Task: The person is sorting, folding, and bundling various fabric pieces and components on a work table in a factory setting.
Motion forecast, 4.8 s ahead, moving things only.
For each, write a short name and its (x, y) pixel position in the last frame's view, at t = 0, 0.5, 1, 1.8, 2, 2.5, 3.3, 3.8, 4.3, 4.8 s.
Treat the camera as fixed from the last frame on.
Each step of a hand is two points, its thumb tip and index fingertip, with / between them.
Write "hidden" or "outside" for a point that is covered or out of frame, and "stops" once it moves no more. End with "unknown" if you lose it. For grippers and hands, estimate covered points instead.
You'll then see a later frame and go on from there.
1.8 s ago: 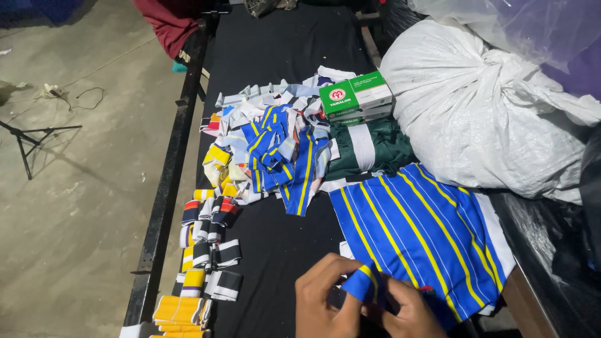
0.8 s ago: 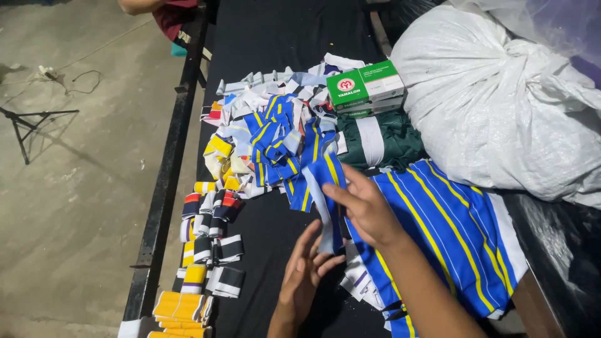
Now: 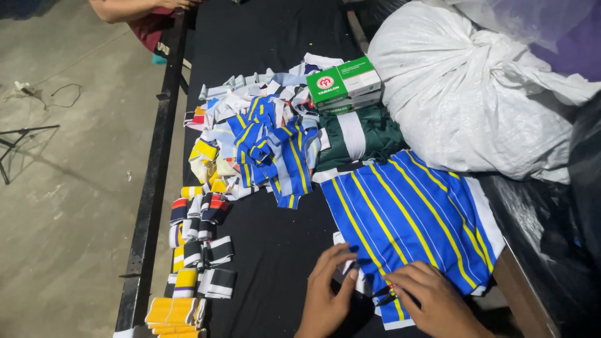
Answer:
large blue cloth with yellow stripes: (409, 225) (411, 229) (416, 225) (433, 192) (436, 189) (431, 193) (431, 196) (424, 219) (424, 225) (420, 226)
red and green thread snips: (386, 296) hidden hidden hidden hidden hidden hidden hidden (445, 306) (445, 277)
bunch of white purple-striped strips: (352, 270) (352, 270) (352, 270) (410, 249) (398, 249) (359, 241) (296, 239) (290, 243) stops
left hand: (355, 269)/(359, 258) (364, 252)/(354, 237) (365, 238)/(361, 234) (370, 259)/(385, 238) (332, 258)/(338, 236) (422, 270)/(405, 242) (289, 248)/(291, 217) (395, 241)/(393, 246) (370, 213)/(363, 211) (345, 202)/(344, 192)
right hand: (395, 288)/(383, 277) (422, 300)/(410, 283) (416, 292)/(413, 280) (503, 185)/(500, 181) (511, 180)/(508, 178) (501, 196)/(499, 190) (499, 202)/(496, 196) (444, 298)/(429, 285) (425, 310)/(419, 309) (423, 278)/(415, 268)

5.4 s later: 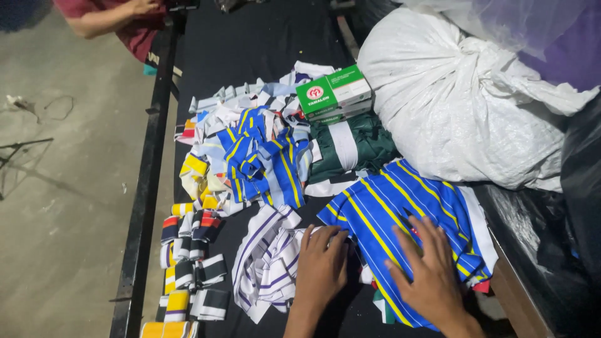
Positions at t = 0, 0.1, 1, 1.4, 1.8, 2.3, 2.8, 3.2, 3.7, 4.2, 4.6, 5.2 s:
bunch of white purple-striped strips: (272, 259) (273, 253) (273, 177) (273, 141) stops
long white strip with purple stripe: hidden hidden hidden hidden (256, 190) (315, 250) (310, 264) (319, 274) (313, 283) (315, 277) (312, 267) (322, 273)
left hand: (347, 251)/(347, 233) (327, 251)/(323, 225) (271, 164)/(261, 158) (250, 165)/(245, 146) (245, 177)/(239, 158) (320, 288)/(333, 273) (299, 294)/(308, 261) (320, 287)/(326, 272) outside/(354, 337) (319, 309)/(334, 319) (299, 257)/(304, 225) (298, 259)/(297, 239)
right hand: (388, 263)/(393, 226) (379, 266)/(377, 232) (324, 301)/(314, 276) (323, 303)/(314, 278) (323, 303)/(313, 280) (326, 285)/(337, 238) (344, 310)/(346, 316) (365, 319)/(368, 315) (360, 334)/(334, 316) (338, 290)/(326, 273) (338, 317)/(329, 301) outside

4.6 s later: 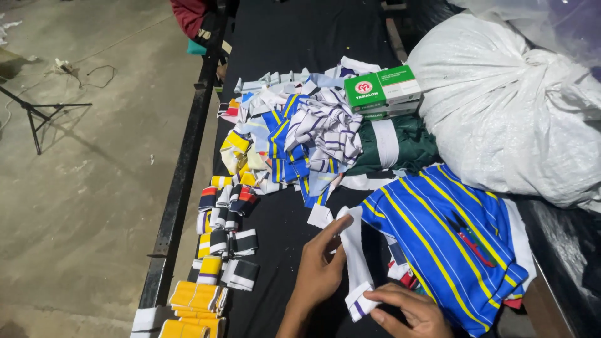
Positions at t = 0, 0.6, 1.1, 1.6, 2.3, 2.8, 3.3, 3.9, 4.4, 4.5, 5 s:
long white strip with purple stripe: (353, 258) (356, 268) (349, 270) (360, 272) (343, 268) (351, 267) (348, 224) (349, 261) (345, 256) stops
left hand: (343, 246)/(352, 216) (336, 250)/(334, 232) (329, 241)/(326, 224) (347, 244)/(343, 225) (329, 235)/(316, 228) (333, 214)/(323, 201) (336, 148)/(325, 130) (327, 241)/(337, 232) (345, 332)/(346, 315) outside/(350, 317) (351, 336)/(352, 331)
right hand: (373, 311)/(366, 294) outside outside/(356, 337) outside outside outside outside outside (365, 333)/(364, 329) (366, 331)/(363, 321) outside/(362, 337)

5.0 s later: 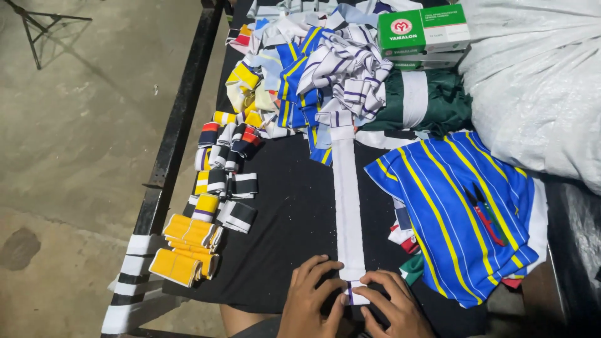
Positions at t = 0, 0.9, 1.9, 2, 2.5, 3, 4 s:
left hand: (344, 292)/(346, 287) (344, 297)/(347, 288) (330, 291)/(334, 283) (330, 288)/(335, 281) (328, 290)/(338, 278) (321, 276)/(330, 267) (317, 280)/(332, 266)
right hand: (365, 308)/(354, 293) (360, 295)/(352, 291) (354, 278)/(349, 269) (356, 279)/(351, 269) (349, 301)/(346, 295) (350, 263)/(346, 258) (362, 269)/(354, 249)

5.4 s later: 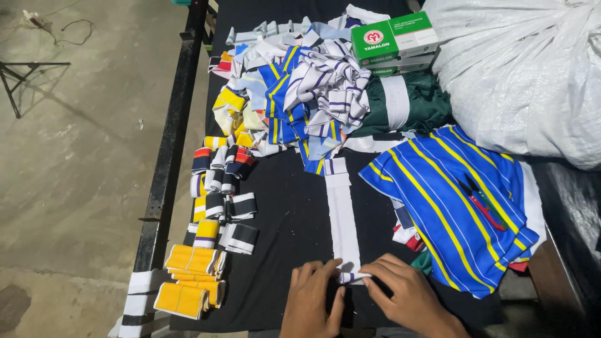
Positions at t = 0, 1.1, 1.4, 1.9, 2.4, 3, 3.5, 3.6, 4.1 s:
left hand: (341, 287)/(340, 263) (325, 278)/(335, 261) (321, 283)/(337, 258) (334, 275)/(337, 262) (326, 271)/(332, 255) (325, 270)/(331, 252) (324, 270)/(329, 247) (324, 270)/(328, 245) (324, 276)/(334, 253)
right hand: (364, 279)/(358, 274) (359, 280)/(354, 270) (359, 276)/(355, 271) (358, 261)/(357, 257) (354, 249)/(350, 234) (358, 274)/(355, 264) (355, 268)/(354, 262) stops

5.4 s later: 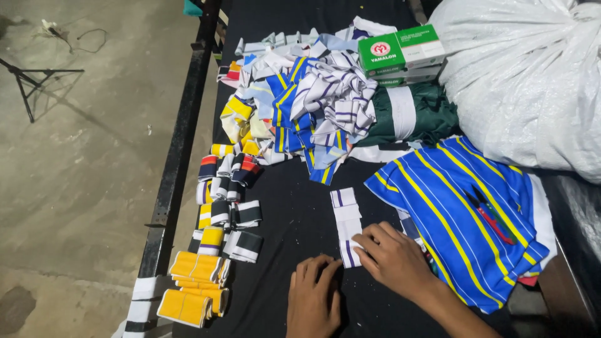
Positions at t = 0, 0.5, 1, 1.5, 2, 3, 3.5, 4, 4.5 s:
left hand: (332, 289)/(340, 261) (334, 265)/(341, 240) (331, 265)/(345, 243) (350, 266)/(348, 256) (345, 260)/(344, 255) (344, 257)/(342, 254) (341, 257)/(336, 233) (337, 253)/(339, 237) (325, 254)/(340, 238)
right hand: (357, 249)/(354, 237) (364, 265)/(361, 257) (364, 262)/(361, 258) (362, 259)/(360, 255) (368, 233)/(359, 225) (368, 242)/(360, 228) (368, 254)/(360, 237) (364, 257)/(358, 243) (362, 265)/(359, 258)

